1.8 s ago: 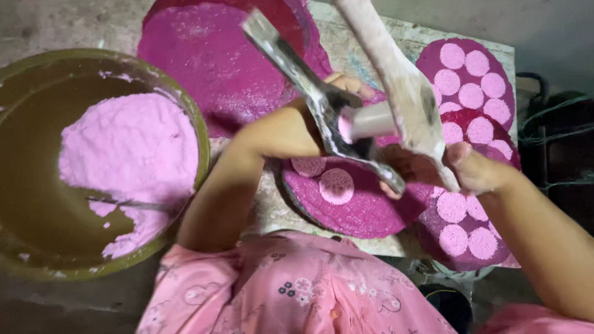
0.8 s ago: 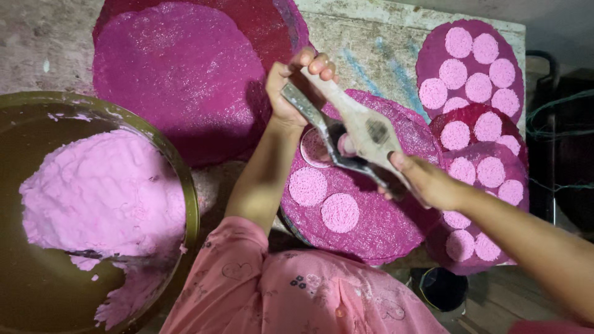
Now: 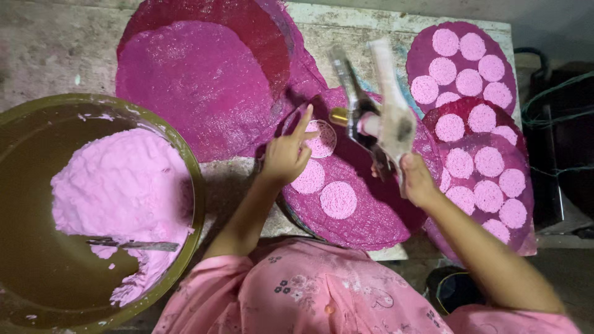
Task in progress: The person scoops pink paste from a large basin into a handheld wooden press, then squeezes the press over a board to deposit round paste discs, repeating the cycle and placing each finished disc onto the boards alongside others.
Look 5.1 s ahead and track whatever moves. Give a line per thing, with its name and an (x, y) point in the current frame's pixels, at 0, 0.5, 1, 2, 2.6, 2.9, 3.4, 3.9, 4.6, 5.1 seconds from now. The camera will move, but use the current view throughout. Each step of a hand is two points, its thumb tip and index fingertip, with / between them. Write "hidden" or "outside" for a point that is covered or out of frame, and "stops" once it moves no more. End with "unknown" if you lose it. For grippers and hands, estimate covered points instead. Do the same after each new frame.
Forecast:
wooden hand press with brass nozzle: (381, 125) (439, 177) (448, 183) (452, 190) (452, 193) (453, 190) (443, 177) (436, 173) (349, 153) (331, 124)
white ring mold: (317, 139) (317, 139) (314, 185) (314, 184) (312, 183) (308, 145) (271, 92) (306, 144) stops
round board with magenta mesh mat: (357, 169) (351, 165) (348, 160) stops
left hand: (304, 142)/(306, 106) (288, 135)/(286, 113) (314, 192)/(314, 164) (316, 209)/(307, 159) (315, 207)/(305, 162) (315, 172)/(293, 120) (270, 118)/(269, 121) (303, 160)/(301, 157) (246, 97)/(298, 76) (246, 90)/(256, 77)
right hand: (409, 158)/(376, 157) (451, 233)/(402, 193) (457, 238)/(414, 196) (460, 244)/(420, 200) (459, 245)/(419, 203) (461, 242)/(419, 202) (453, 233)/(411, 199) (447, 224)/(418, 187) (388, 160)/(364, 175) (366, 127)/(371, 160)

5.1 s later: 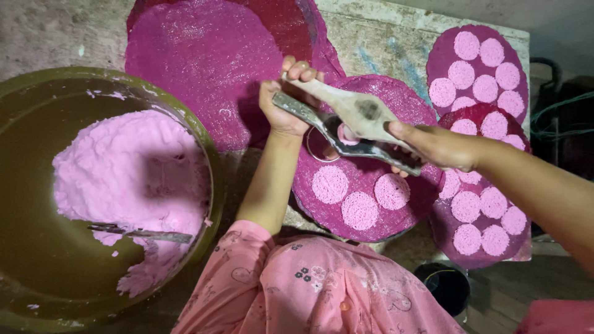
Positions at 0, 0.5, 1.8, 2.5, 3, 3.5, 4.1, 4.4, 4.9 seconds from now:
wooden hand press with brass nozzle: (357, 122) (352, 125) (342, 109) (452, 162) (488, 200) (403, 180) (378, 161) (384, 146) (407, 149)
white ring mold: (325, 143) (325, 143) (325, 143) (325, 138) (363, 157) (363, 162) (363, 169) stops
left hand: (274, 79)/(286, 66) (275, 78)/(286, 73) (266, 40)/(295, 44) (333, 158)/(314, 106) (363, 180)/(359, 166) (334, 94)/(380, 104) (308, 92)/(327, 114) (316, 73)/(335, 98) (336, 86)/(366, 97)
right hand: (394, 128)/(390, 161) (382, 133)/(395, 172) (372, 128)/(369, 137) (468, 206)/(428, 190) (502, 246)/(462, 215) (431, 191)/(412, 216) (407, 172)/(413, 194) (406, 161)/(412, 163) (440, 162)/(438, 163)

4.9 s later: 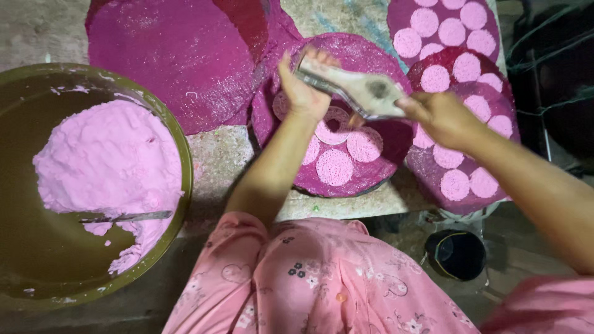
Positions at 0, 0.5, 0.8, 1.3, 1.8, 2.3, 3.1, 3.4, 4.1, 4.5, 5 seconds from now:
wooden hand press with brass nozzle: (367, 95) (224, 185) (169, 306) (22, 262) (15, 228) (41, 235) outside outside (4, 227) outside outside
thin flat spatula stick: (125, 217) (125, 217) (125, 217) (126, 216) (127, 215) (15, 151) (106, 168) (118, 201) (153, 229) (145, 209) (118, 193)
left hand: (283, 42)/(314, 48) (256, 262)/(281, 183) (163, 325)/(189, 263) (10, 288)/(55, 259) (46, 254)/(50, 243) (58, 267)/(58, 258) (3, 210)/(10, 202) (25, 227)/(7, 217) (33, 227)/(21, 219) (27, 229)/(10, 219) outside
right hand: (401, 102)/(405, 107) (304, 220)/(320, 154) (197, 309)/(211, 262) (141, 172)/(127, 168) (166, 208)/(161, 201) (95, 140)/(56, 128) (122, 178)/(98, 167) (164, 195)/(134, 187) (175, 221)/(156, 221) (170, 206)/(168, 202) (146, 189)/(136, 189)

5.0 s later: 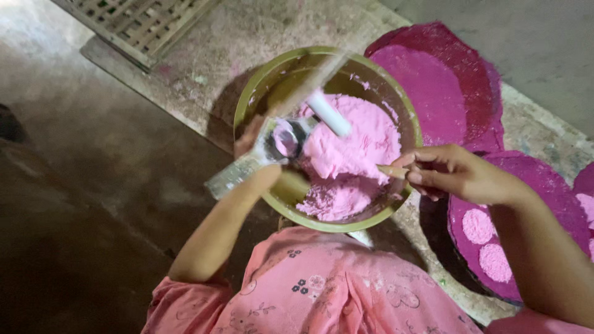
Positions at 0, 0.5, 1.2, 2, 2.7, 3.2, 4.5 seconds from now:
wooden hand press with brass nozzle: (288, 130) (317, 157) (313, 141) (294, 106) (305, 115) (301, 134) (438, 174)
thin flat spatula stick: (382, 169) (351, 163) (363, 155) (323, 142) (349, 149) (350, 142) (309, 133)
left hand: (297, 136)/(288, 108) (326, 153)/(324, 151) (327, 153)/(327, 129) (302, 112)/(290, 82) (304, 114)/(297, 75) (313, 145)/(313, 119) (415, 187)/(421, 168)
right hand: (407, 180)/(388, 174) (381, 164)/(374, 158) (418, 170)/(404, 162) (351, 169)/(342, 141) (383, 160)/(363, 152) (412, 163)/(397, 153) outside

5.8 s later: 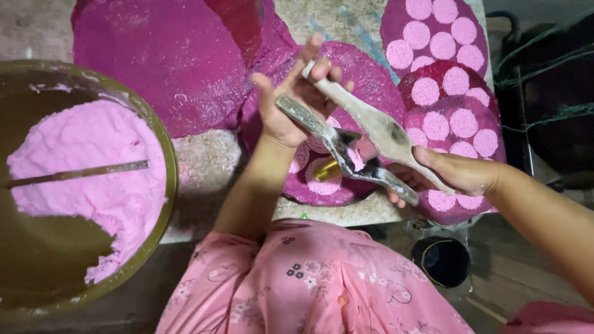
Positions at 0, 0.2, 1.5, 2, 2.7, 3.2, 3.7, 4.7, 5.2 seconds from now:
wooden hand press with brass nozzle: (373, 144) (371, 124) (397, 117) (443, 151) (451, 157) (431, 144) (420, 149) (411, 142) (414, 148)
white ring mold: (322, 135) (322, 135) (322, 135) (321, 134) (315, 85) (315, 85) (282, 134) (278, 138) (280, 139)
round board with magenta mesh mat: (325, 122) (325, 122) (325, 122) (325, 122) (324, 125) (319, 131) (314, 128) stops
left hand: (251, 74)/(316, 35) (278, 51)/(300, 53) (306, 150)/(311, 107) (317, 159)/(325, 102) (281, 68)/(275, 43) (264, 155)/(243, 126) (283, 118)/(276, 110) (269, 129)/(269, 116) (272, 122)/(280, 111)
right hand: (421, 145)/(381, 169) (409, 129)/(393, 162) (424, 150)/(388, 148) (452, 195)/(416, 167) (457, 203)/(421, 174) (440, 190)/(407, 163) (429, 199)/(395, 171) (423, 189)/(391, 161) (428, 195)/(394, 166)

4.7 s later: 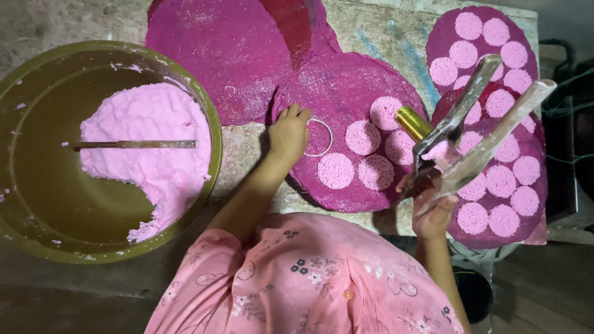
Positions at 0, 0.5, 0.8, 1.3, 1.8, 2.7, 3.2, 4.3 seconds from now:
wooden hand press with brass nozzle: (447, 156) (450, 162) (450, 162) (449, 162) (437, 143) (357, 148) (324, 123) (331, 121)
left hand: (306, 129)/(308, 116) (310, 122)/(319, 112) (314, 125)/(317, 115) (275, 106)/(280, 103) (193, 134)/(182, 121) (287, 107)/(315, 85) (233, 74)/(259, 81) (252, 69)/(272, 79)
right hand: (456, 203)/(423, 173) (459, 210)/(426, 178) (457, 209)/(426, 178) (458, 208)/(428, 181) (450, 193)/(417, 164) (399, 167)/(369, 180) (356, 130)/(368, 158) (356, 125)/(368, 148)

